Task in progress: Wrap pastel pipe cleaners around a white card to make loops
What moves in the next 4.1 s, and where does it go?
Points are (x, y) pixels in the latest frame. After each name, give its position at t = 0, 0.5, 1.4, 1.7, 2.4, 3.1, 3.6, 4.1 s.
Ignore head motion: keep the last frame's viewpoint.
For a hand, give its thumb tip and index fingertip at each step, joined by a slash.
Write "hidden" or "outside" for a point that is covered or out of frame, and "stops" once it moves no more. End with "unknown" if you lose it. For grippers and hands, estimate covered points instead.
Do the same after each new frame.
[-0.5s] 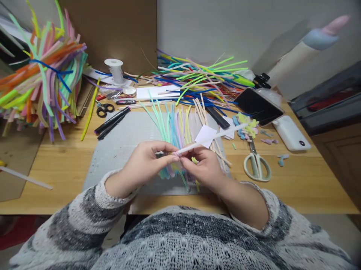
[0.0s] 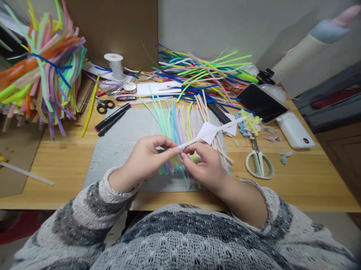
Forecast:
white pipe cleaner with pastel loops: (177, 157) (176, 159) (180, 167) (179, 160) (177, 161) (176, 155) (170, 147) (166, 142)
left hand: (183, 150)/(179, 152) (180, 153)/(178, 155) (182, 162)/(179, 166) (179, 155)/(178, 157) (180, 154)/(176, 161) (174, 150)/(173, 152) (169, 143)/(169, 145) (166, 139)/(166, 141)
right hand: (183, 156)/(183, 157) (181, 158)/(183, 153) (184, 158)/(183, 158) (181, 159)/(180, 155) (181, 157)/(176, 157) (189, 156)/(181, 150) (250, 160)/(258, 156) unknown

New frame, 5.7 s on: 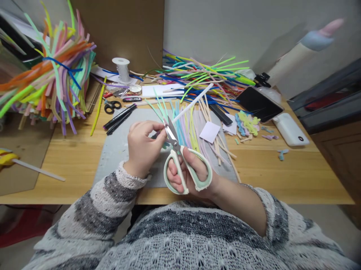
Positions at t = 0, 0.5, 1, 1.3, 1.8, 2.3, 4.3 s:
white pipe cleaner with pastel loops: (165, 133) (166, 133) (165, 132) (160, 132) (156, 128) (156, 128) (159, 129)
scissors with pale green handles: (182, 156) (181, 156) (179, 155) (175, 152) (242, 144) (259, 164) (259, 164)
left hand: (165, 129)/(165, 130) (165, 131)/(165, 131) (164, 130)/(165, 130) (161, 127)/(161, 129) (155, 121)/(154, 122) (155, 121)/(153, 121) (157, 124)/(156, 125)
right hand: (184, 146)/(174, 173) (185, 147)/(174, 174) (183, 143)/(176, 171) (176, 142)/(172, 167) (238, 153)/(242, 154) (258, 159)/(259, 159) (263, 130)/(266, 131)

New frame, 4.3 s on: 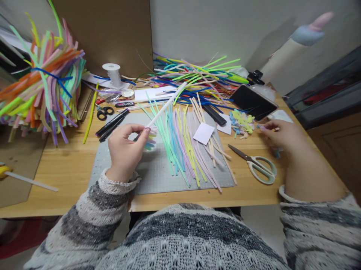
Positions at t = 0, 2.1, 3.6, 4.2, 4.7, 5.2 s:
white pipe cleaner with pastel loops: (149, 135) (149, 137) (163, 144) (166, 149) (167, 151) (169, 153)
left hand: (147, 129)/(146, 131) (148, 130)/(147, 131) (162, 145)/(163, 146) (164, 148)/(163, 151) (164, 150)/(163, 153) (168, 152)/(165, 155)
right hand: (258, 129)/(261, 130) (266, 137)/(268, 135) (168, 145)/(165, 148) (169, 149)/(168, 150) (169, 150)/(170, 152) (169, 154)/(175, 156)

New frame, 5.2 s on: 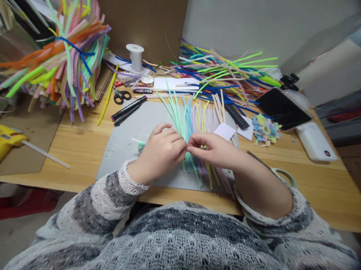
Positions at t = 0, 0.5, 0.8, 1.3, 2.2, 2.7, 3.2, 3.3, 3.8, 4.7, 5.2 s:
white pipe cleaner with pastel loops: (187, 149) (186, 149) (186, 148) (186, 148) (185, 152) (184, 152) (184, 155) (184, 154) (180, 143) stops
left hand: (186, 146)/(182, 150) (185, 146)/(181, 149) (185, 147)/(182, 148) (185, 147)/(182, 149) (185, 150)/(182, 153) (184, 148)/(183, 151) (185, 151)/(182, 154) (185, 150)/(180, 154) (182, 135)/(180, 142) (181, 130)/(179, 130) (182, 132)/(180, 133)
right hand: (188, 149)/(193, 153) (187, 148)/(188, 150) (188, 147)/(189, 149) (188, 147)/(190, 150) (187, 151)/(189, 155) (189, 151)/(190, 153) (190, 150)/(196, 156) (189, 149)/(192, 152) (188, 151)/(188, 140) (188, 149)/(188, 146) (187, 148)/(188, 161)

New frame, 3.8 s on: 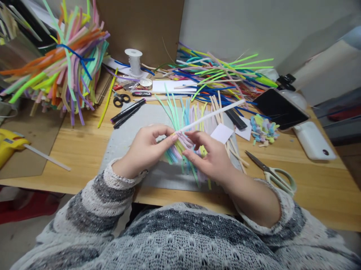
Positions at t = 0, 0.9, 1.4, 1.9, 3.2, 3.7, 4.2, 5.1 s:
white pipe cleaner with pastel loops: (178, 144) (175, 142) (178, 143) (177, 143) (182, 149) (182, 149) (183, 150) (179, 144)
left hand: (180, 136)/(178, 143) (179, 131)/(177, 132) (179, 133)/(178, 134) (179, 133)/(178, 135) (185, 142)/(184, 143) (185, 142)/(184, 143) (184, 141)/(183, 142) (180, 136)/(181, 136)
right hand: (185, 152)/(185, 141) (186, 150)/(186, 147) (184, 149)/(186, 161) (183, 151)/(186, 162) (186, 148)/(180, 152) (185, 149)/(181, 153) (189, 147)/(190, 148) (183, 151)/(179, 155)

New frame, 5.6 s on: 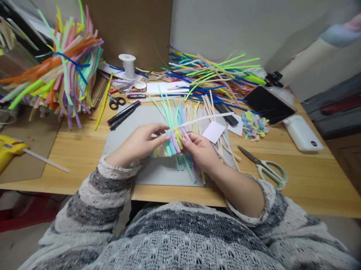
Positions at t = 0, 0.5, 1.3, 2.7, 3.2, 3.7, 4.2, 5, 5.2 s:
white pipe cleaner with pastel loops: (171, 141) (179, 150) (179, 159) (184, 161) (180, 168) (180, 168) (180, 169) (164, 172) (162, 171)
left hand: (172, 139)/(172, 132) (179, 146)/(178, 143) (183, 154)/(181, 154) (187, 160)/(185, 161) (183, 164)/(183, 167) (182, 164)/(182, 168) (182, 164)/(182, 168) (171, 168)/(169, 173) (170, 166)/(169, 171)
right hand: (181, 139)/(178, 142) (177, 151)/(179, 155) (189, 153)/(188, 159) (190, 162)/(192, 167) (187, 164)/(192, 168) (188, 164)/(192, 169) (188, 164)/(192, 169) (205, 139)/(201, 139) (224, 127)/(219, 124)

